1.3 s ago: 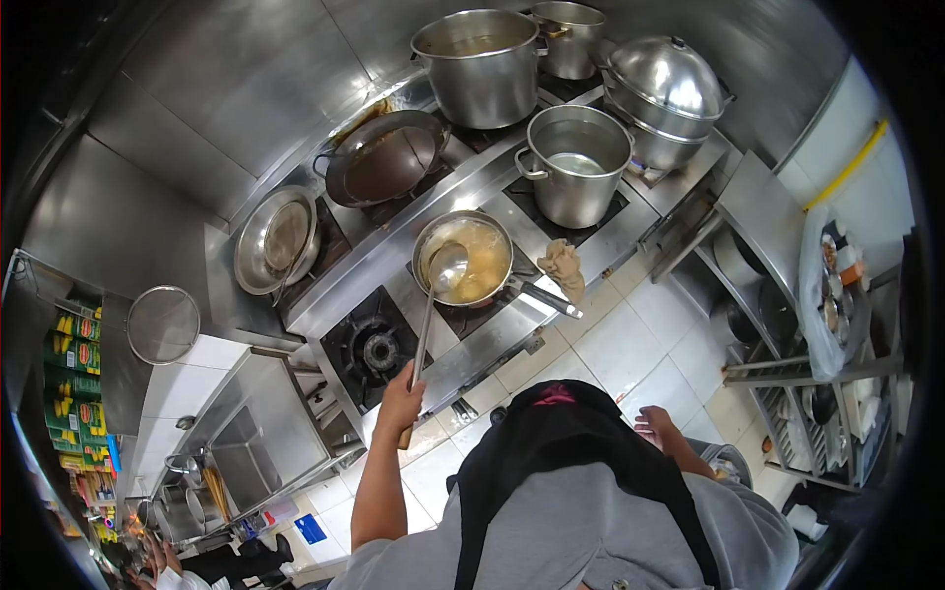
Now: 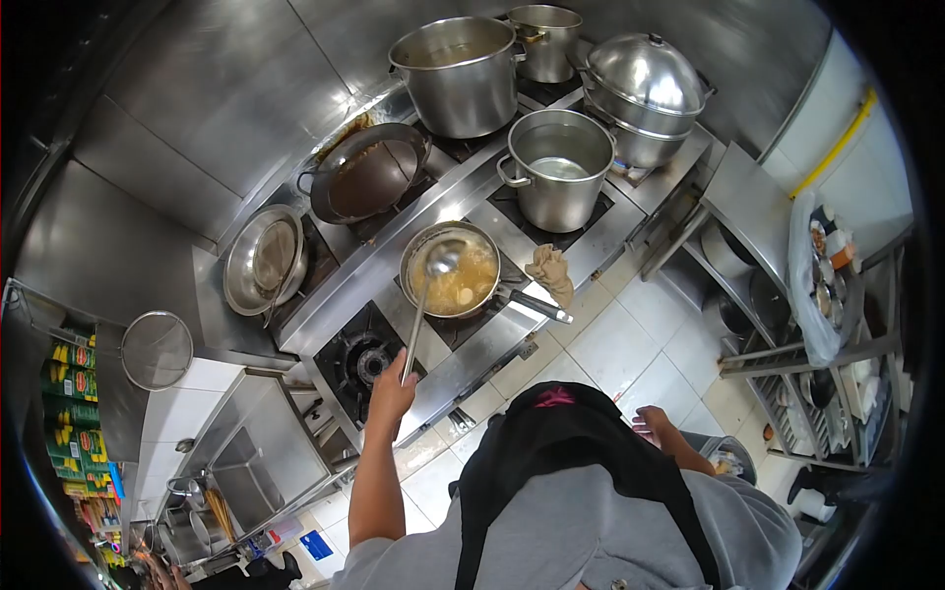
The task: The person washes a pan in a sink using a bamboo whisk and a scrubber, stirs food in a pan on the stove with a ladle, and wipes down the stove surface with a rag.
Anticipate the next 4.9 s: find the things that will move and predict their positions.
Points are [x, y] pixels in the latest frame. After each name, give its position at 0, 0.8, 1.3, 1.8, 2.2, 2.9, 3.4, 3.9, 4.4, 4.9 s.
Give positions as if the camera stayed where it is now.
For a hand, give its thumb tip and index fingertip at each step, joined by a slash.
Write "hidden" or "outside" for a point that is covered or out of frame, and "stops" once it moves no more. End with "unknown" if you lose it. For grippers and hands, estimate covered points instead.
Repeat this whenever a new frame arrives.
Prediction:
steel ladle with wooden handle: [418, 322] [422, 325] [426, 335] [429, 340] [421, 337] [435, 344] [423, 333] [447, 316] stops
left hand: [415, 373]/[403, 345] [432, 374]/[422, 356] [422, 372]/[423, 370] [424, 382]/[425, 373] [426, 381]/[427, 374] [423, 384]/[423, 382] [428, 378]/[424, 361] [451, 350]/[451, 347] [452, 368]/[438, 343] [458, 363]/[438, 338]

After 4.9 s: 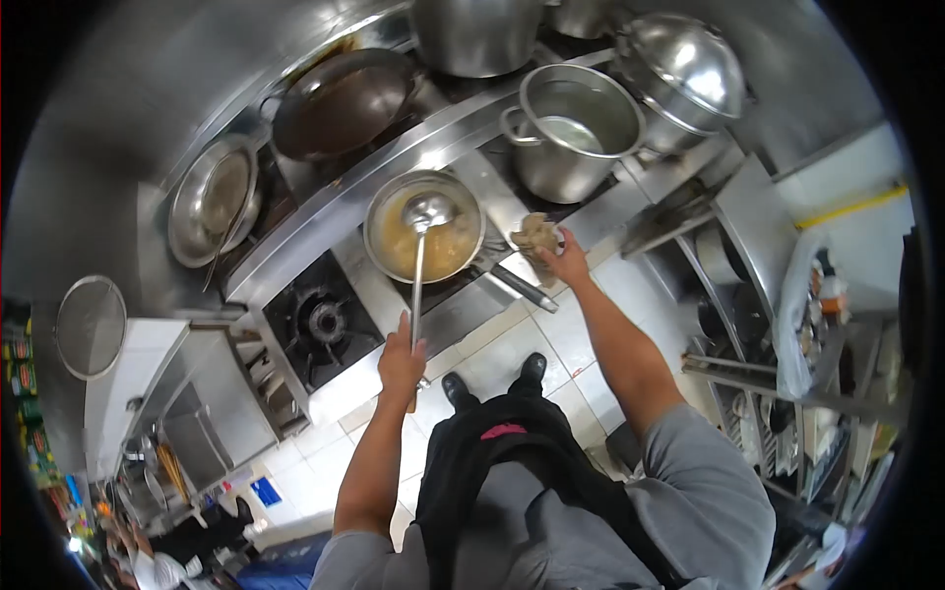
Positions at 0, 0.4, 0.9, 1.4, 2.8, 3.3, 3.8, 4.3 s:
beige rag: [537, 242] [412, 260] [315, 171] [220, 298] [303, 196] [328, 179] [303, 206] [321, 182]
left hand: [422, 339]/[402, 309] [442, 293]/[426, 257] [351, 179]/[336, 164] [242, 302]/[238, 288] [319, 201]/[321, 187] [333, 197]/[336, 177] [314, 215]/[313, 197] [328, 203]/[331, 180]
right hand: [545, 249]/[555, 234] [470, 284]/[463, 253] [567, 423]/[568, 418] [595, 462]/[593, 462] [549, 408]/[549, 411] [555, 427]/[555, 431] [568, 433]/[567, 434] [565, 416]/[564, 419]

